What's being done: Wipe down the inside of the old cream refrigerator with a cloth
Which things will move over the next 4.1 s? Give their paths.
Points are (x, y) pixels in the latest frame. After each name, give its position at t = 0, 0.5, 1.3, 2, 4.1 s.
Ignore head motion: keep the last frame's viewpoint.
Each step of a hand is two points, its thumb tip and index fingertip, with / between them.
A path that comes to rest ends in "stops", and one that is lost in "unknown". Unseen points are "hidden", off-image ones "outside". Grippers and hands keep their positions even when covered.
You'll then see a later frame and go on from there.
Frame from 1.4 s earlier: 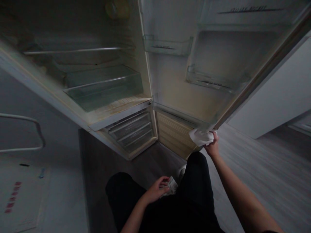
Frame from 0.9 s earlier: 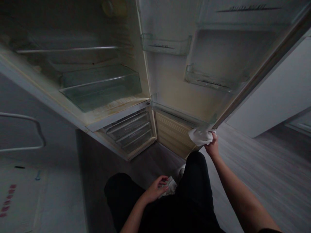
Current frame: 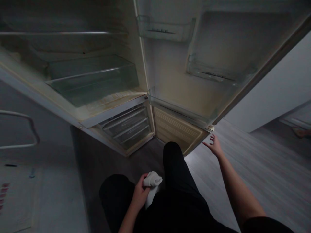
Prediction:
white cloth: (153, 183) (149, 183) (150, 182) (150, 181) (118, 225)
left hand: (150, 186)/(151, 176) (146, 186)/(145, 176) (147, 183)/(146, 175) (147, 183)/(146, 175) (115, 226)/(119, 216)
right hand: (202, 141)/(210, 135) (200, 138)/(204, 136) (198, 142)/(202, 136) (198, 142)/(202, 137) (107, 146)/(105, 138)

